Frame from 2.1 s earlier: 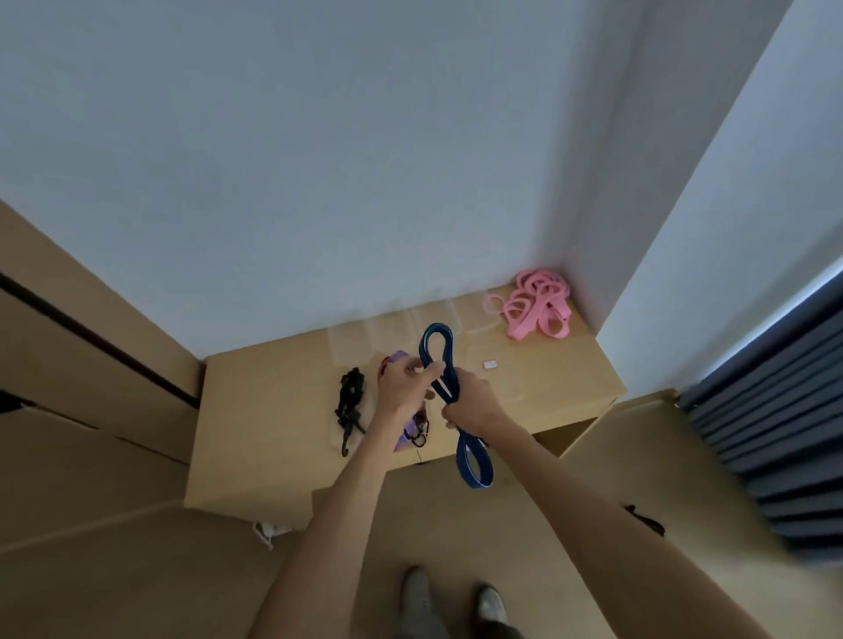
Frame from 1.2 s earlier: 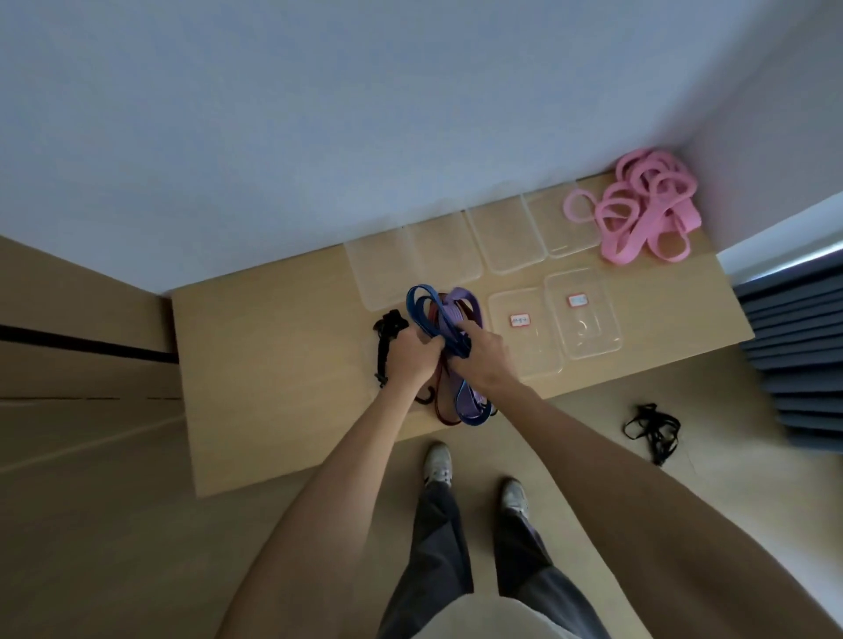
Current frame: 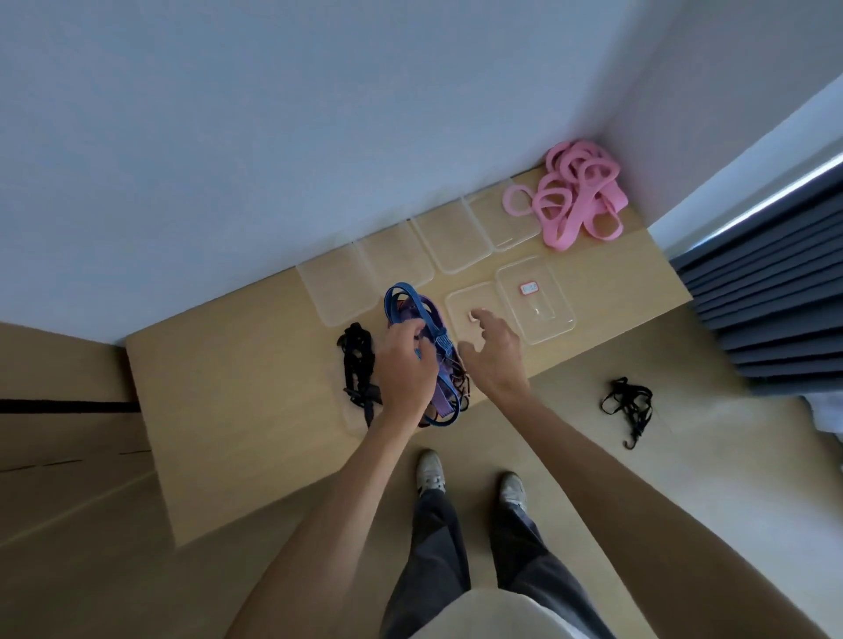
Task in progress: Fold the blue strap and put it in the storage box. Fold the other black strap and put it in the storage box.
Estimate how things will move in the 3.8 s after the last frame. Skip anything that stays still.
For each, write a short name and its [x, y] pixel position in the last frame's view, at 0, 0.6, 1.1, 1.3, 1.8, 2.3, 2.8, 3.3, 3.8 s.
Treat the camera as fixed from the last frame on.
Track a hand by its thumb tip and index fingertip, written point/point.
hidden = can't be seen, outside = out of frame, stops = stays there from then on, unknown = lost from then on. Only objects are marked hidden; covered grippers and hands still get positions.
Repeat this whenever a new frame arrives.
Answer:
black strap with hooks: [630, 406] [630, 406] [630, 406] [630, 406] [630, 406] [634, 403] [678, 403] outside outside
left hand: [419, 338]/[421, 324] [714, 363]/[716, 335] outside [787, 406]/[792, 392] [656, 397]/[661, 392] [616, 406]/[618, 404] [672, 411]/[677, 406] outside outside
right hand: [466, 347]/[472, 315] [812, 404]/[823, 363] outside [842, 446]/outside [687, 434]/[694, 426] [637, 440]/[633, 439] [706, 425]/[701, 419] outside outside

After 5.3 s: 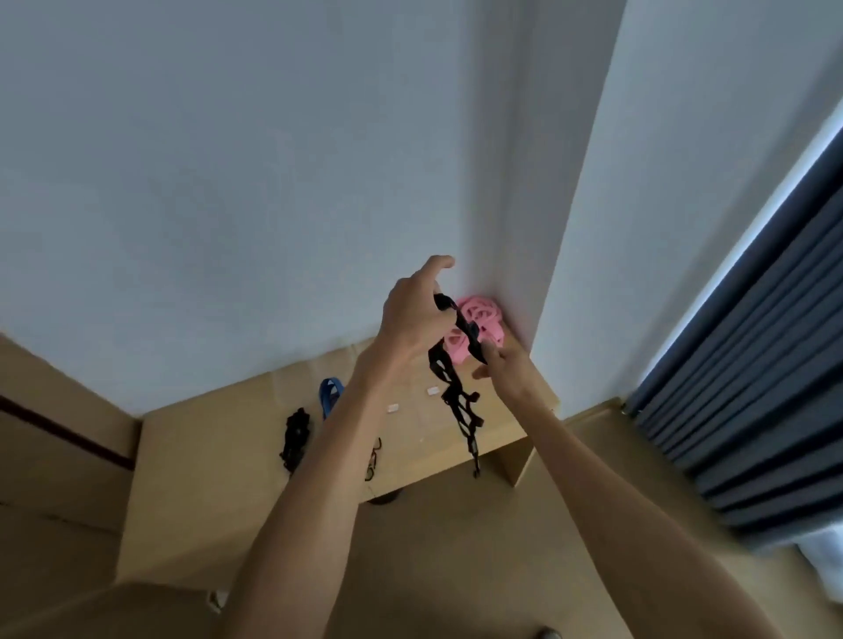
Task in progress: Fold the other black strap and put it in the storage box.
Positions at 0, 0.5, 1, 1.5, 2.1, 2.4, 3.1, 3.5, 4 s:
black strap with hooks: [448, 362] [338, 370] [253, 395] [227, 361] [232, 398] [252, 434] [271, 451] [243, 466] [243, 466]
left hand: [445, 313]/[455, 265] [317, 329]/[334, 331] [258, 334]/[272, 312] [127, 362]/[140, 355] [205, 383]/[225, 391] [237, 434]/[241, 435] [258, 439]/[227, 426] [256, 401]/[256, 386] [378, 363]/[377, 342]
right hand: [488, 337]/[476, 362] [369, 344]/[326, 345] [261, 409]/[246, 401] [240, 380]/[238, 380] [214, 361]/[227, 356] [227, 407]/[245, 404] [281, 422]/[289, 413] [294, 410]/[291, 400] [404, 371]/[410, 349]

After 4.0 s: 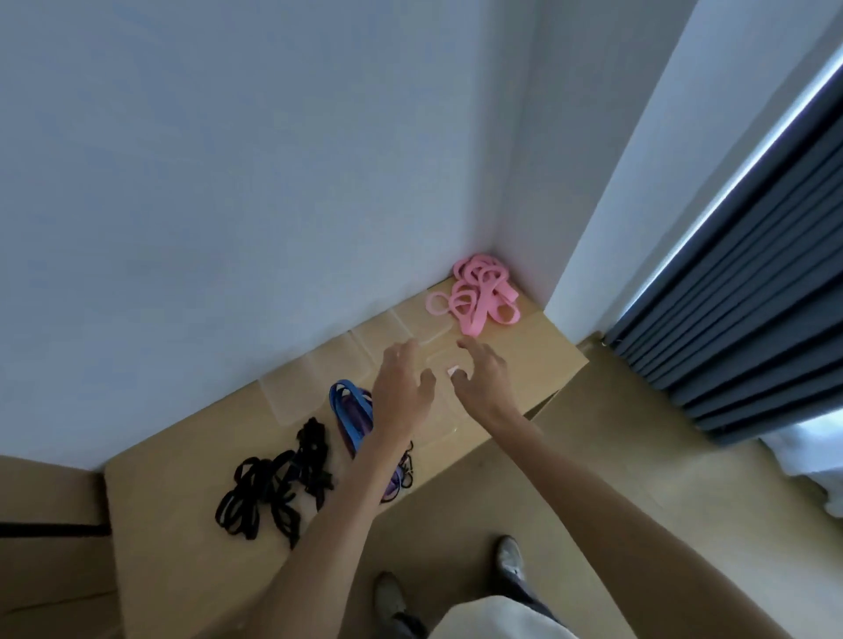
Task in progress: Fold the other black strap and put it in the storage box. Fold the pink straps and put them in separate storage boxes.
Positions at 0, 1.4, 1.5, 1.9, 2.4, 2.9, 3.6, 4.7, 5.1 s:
pink strap with ring handles: hidden [478, 306] [478, 310] [478, 296] [496, 260] [492, 308] [468, 370] [487, 392] [487, 392]
left hand: [425, 368]/[416, 340] [466, 281]/[472, 285] [468, 283]/[464, 284] [468, 273]/[470, 274] [502, 227]/[498, 225] [486, 276]/[482, 260] [455, 358]/[449, 352] [466, 277]/[474, 280] [488, 295]/[492, 296]
right hand: [462, 374]/[460, 344] [502, 268]/[494, 266] [503, 268]/[498, 265] [497, 259]/[494, 261] [517, 229]/[513, 225] [511, 301]/[502, 292] [483, 385]/[479, 347] [511, 268]/[509, 258] [510, 283]/[512, 278]

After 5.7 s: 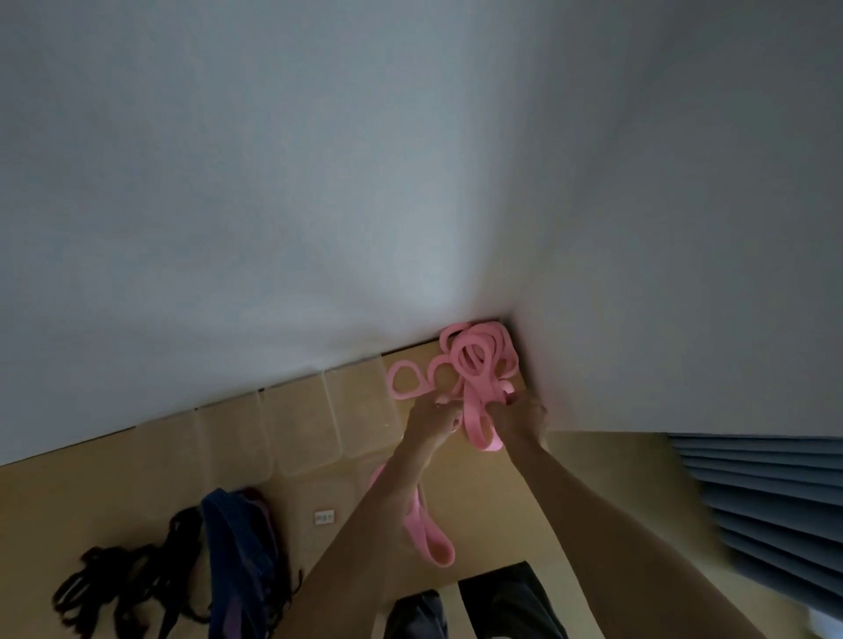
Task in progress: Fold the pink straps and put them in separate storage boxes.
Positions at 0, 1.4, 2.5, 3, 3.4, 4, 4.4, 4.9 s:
pink strap with ring handles: [481, 386] [378, 552] [418, 507] [436, 529] stops
pink strap with ring handles: hidden [473, 390] [473, 390] [473, 390] [476, 390] [485, 399] [468, 400] [428, 469]
left hand: [460, 409]/[462, 413] [352, 522]/[344, 508] [380, 510]/[381, 493] [415, 446]/[418, 464] [457, 391]/[460, 403] [465, 348]/[467, 360] [449, 377]/[452, 359] [390, 444]/[384, 447]
right hand: [494, 411]/[500, 406] [375, 628]/[375, 619] [448, 548]/[449, 512] [493, 472]/[497, 446] [505, 404]/[510, 393] [513, 396]/[503, 391] [486, 406]/[476, 404] [424, 438]/[428, 418]

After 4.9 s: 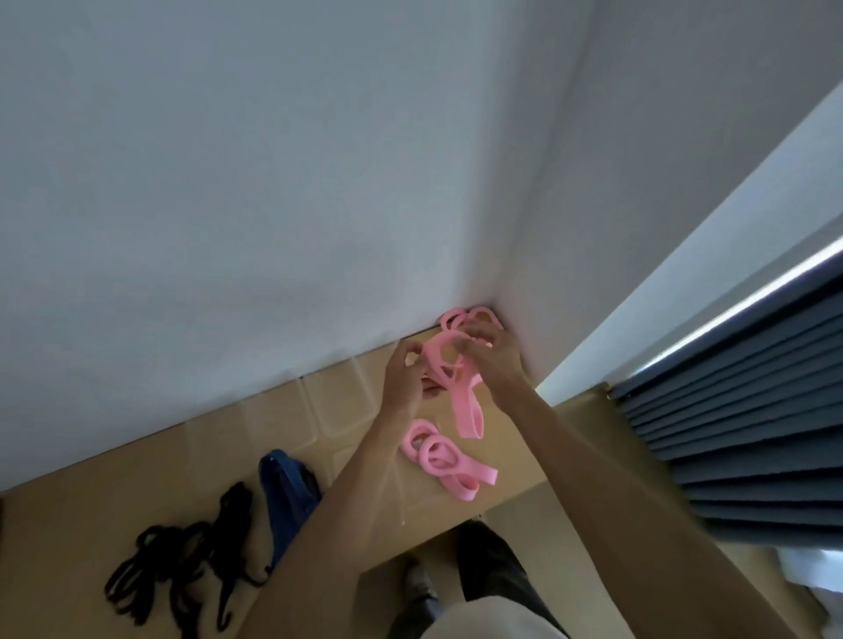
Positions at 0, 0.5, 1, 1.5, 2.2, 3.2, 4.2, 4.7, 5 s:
pink strap with ring handles: [460, 382] [449, 401] [448, 451] [441, 453] [452, 455] stops
thin pink strap with ring handles: [432, 382] [432, 382] [432, 382] [432, 382] [432, 382] [450, 347] [402, 388] [444, 422] [489, 437]
left hand: [433, 356]/[430, 356] [415, 381]/[423, 379] [416, 443]/[423, 446] [415, 444]/[419, 450] [428, 364]/[435, 371] [447, 330]/[432, 329] [391, 376]/[388, 370] [405, 427]/[424, 424] [466, 456]/[485, 454]
right hand: [459, 343]/[459, 333] [430, 406]/[436, 404] [473, 460]/[466, 447] [475, 468]/[467, 457] [499, 386]/[491, 374] [482, 328]/[481, 322] [399, 378]/[381, 399] [467, 437]/[452, 415] [520, 447]/[504, 460]

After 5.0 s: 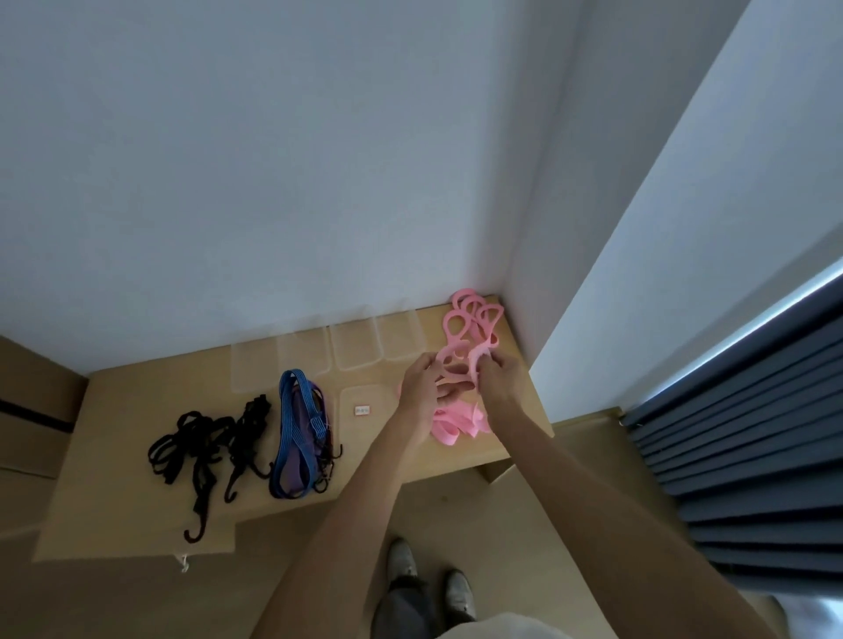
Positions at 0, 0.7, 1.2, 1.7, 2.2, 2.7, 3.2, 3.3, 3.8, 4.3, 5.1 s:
thin pink strap with ring handles: [464, 361] [431, 392] [411, 403] [388, 382] [373, 410] [371, 416] stops
thin pink strap with ring handles: [473, 324] [473, 324] [473, 324] [473, 324] [473, 324] [473, 324] [473, 324] [473, 324] [473, 324] [476, 323] [448, 294]
left hand: [440, 367]/[455, 367] [408, 376]/[415, 368] [383, 375]/[391, 353] [353, 371]/[348, 335] [356, 386]/[353, 375] [350, 398]/[352, 386] [378, 356]/[381, 334] [395, 342]/[398, 319] [448, 332]/[447, 319] [469, 315]/[460, 319] [430, 279]/[436, 280]
right hand: [486, 368]/[471, 375] [439, 373]/[418, 395] [411, 436]/[403, 427] [396, 384]/[393, 403] [391, 427]/[392, 420] [387, 432]/[388, 427] [427, 376]/[431, 365] [439, 360]/[443, 344] [484, 331]/[485, 325] [484, 321]/[481, 324] [456, 292]/[449, 286]

